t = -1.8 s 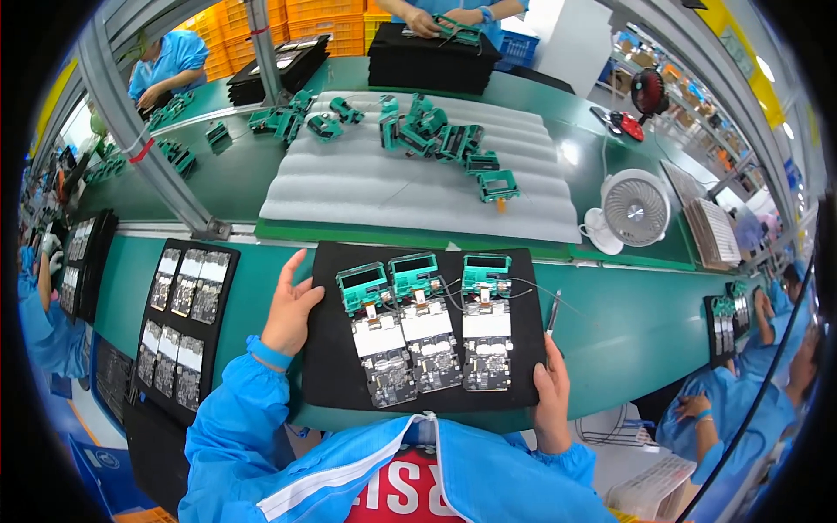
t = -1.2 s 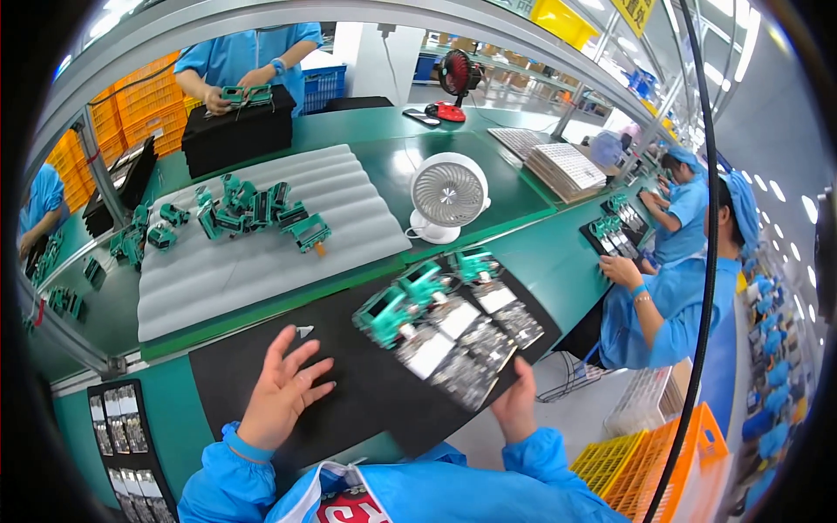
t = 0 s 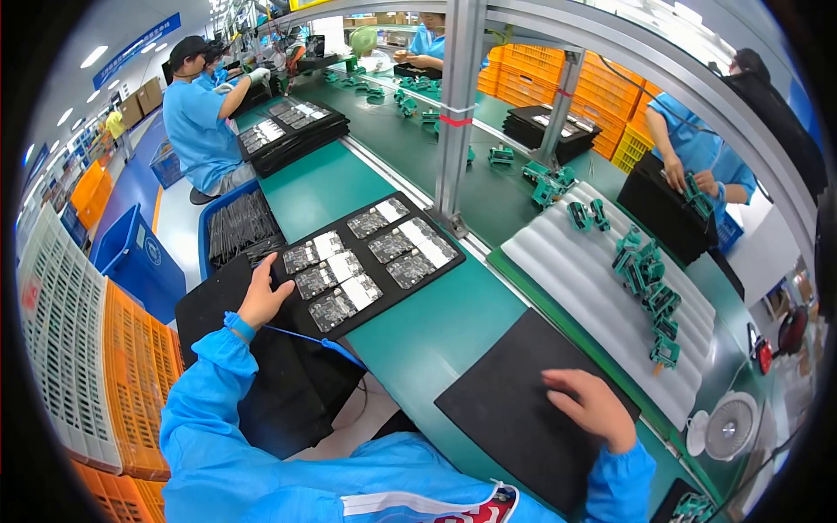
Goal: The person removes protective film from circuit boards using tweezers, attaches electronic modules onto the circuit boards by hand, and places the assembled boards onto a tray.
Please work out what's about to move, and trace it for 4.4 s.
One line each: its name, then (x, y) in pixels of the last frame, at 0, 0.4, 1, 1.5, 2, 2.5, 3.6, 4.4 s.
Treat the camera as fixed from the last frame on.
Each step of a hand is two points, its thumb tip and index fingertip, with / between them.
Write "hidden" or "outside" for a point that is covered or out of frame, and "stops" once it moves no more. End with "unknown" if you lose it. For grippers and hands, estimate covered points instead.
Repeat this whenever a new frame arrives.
black foam tray of bare circuit boards: (366, 261) (371, 264) (375, 284) stops
circuit board with white label: (345, 302) (354, 306) (373, 327) (385, 325) (489, 373) (534, 406) stops
circuit board with white label: (402, 239) (405, 238) (416, 252) (446, 255) (548, 426) stops
circuit board with white label: (421, 261) (426, 260) (441, 277) (458, 292) (572, 455) stops
metal tweezers: (632, 467) (632, 467) (632, 467) (632, 467) (632, 467) (632, 467) (597, 452) (592, 447)
left hand: (289, 285)/(274, 254) (298, 280)/(280, 277) (306, 310)/(272, 283) (365, 363)/(378, 334) (455, 394)/(479, 366) (508, 444)/(535, 419) (534, 492)/(568, 473) (536, 493)/(572, 471)
right hand: (553, 397)/(549, 376) (459, 270)/(463, 248) (449, 249)/(462, 233) (473, 250)/(488, 246) (564, 411)/(572, 399) (632, 476)/(636, 483) (591, 457)/(595, 459) (586, 455)/(592, 447)

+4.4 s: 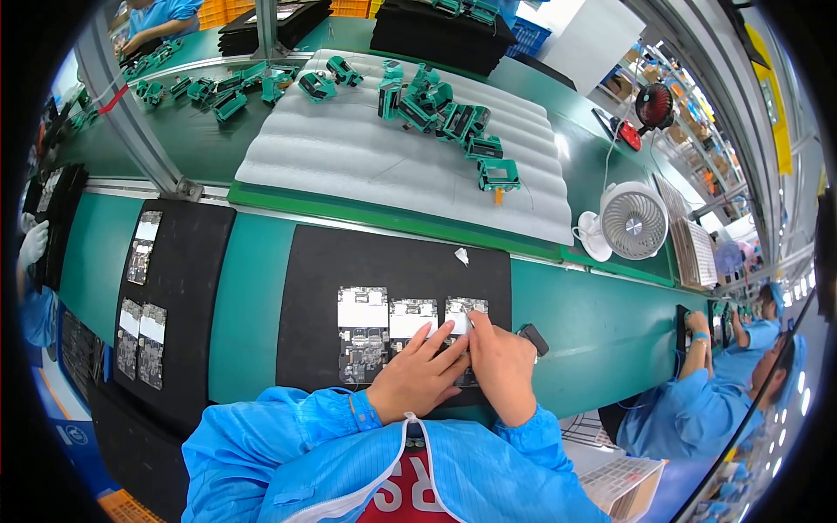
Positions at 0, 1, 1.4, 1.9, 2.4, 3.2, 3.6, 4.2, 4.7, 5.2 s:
metal tweezers: (473, 322) (421, 310) (398, 304) (363, 310) (379, 312) (535, 323) hidden hidden hidden hidden
bunch of green electronic modules: hidden hidden hidden hidden hidden (258, 75) (258, 75) (266, 85) (276, 87) (275, 99)
left hand: (456, 393)/(473, 354) (419, 397)/(429, 355) (411, 400)/(423, 359) (377, 385)/(381, 349) (375, 384)/(381, 347) (396, 298)/(401, 278) (394, 260)/(394, 255) (414, 292)/(416, 265) (437, 316)/(432, 283) (430, 298)/(432, 275)
right hand: (474, 331)/(476, 320) (423, 331)/(424, 323) (404, 319)/(411, 313) (363, 319)/(366, 309) (390, 319)/(385, 291) (501, 272)/(502, 251) (326, 154)/(316, 120) (265, 87)/(277, 64) (252, 91)/(275, 62) (258, 103)/(272, 88)

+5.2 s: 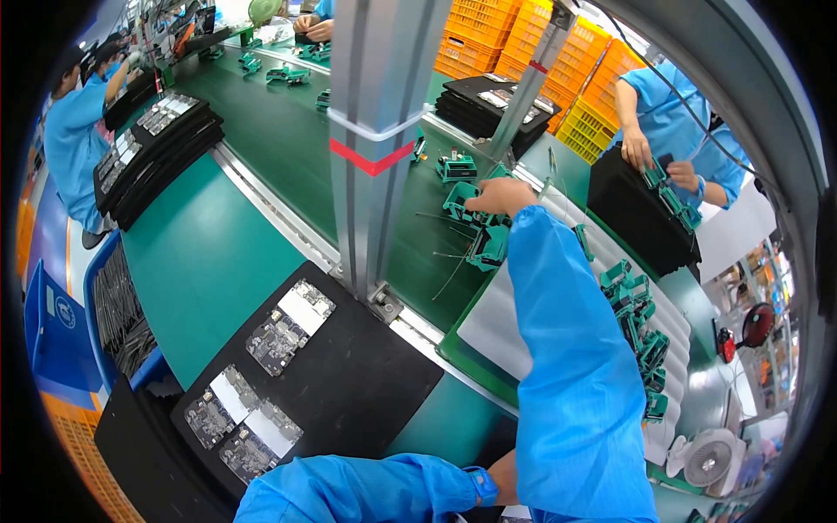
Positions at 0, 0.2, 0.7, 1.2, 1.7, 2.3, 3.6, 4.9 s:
bunch of green electronic modules: (477, 207) (472, 218) (519, 283) (601, 361) (586, 336) stops
green electronic module with wires: (490, 248) (483, 261) (445, 313) (445, 313) (499, 292) (573, 462) (573, 465) (561, 457)
green electronic module with wires: hidden hidden (491, 304) (575, 359) (578, 372) (582, 389) (550, 446) (537, 443)
green electronic module with wires: hidden hidden hidden hidden hidden (620, 407) (622, 495) (641, 498)
left hand: (549, 481)/(557, 461) (557, 479)/(560, 467) (557, 477)/(555, 476) (558, 473)/(560, 470) (556, 477)/(557, 472) (572, 452)/(584, 442) (564, 471)/(587, 442) (603, 492)/(625, 461)
right hand: (468, 208)/(481, 193) (469, 218)/(475, 201) (516, 288)/(520, 275) (600, 344)/(610, 325) (513, 315)/(516, 291) (595, 439)/(601, 419) (612, 479)/(605, 464) (587, 513)/(593, 504)

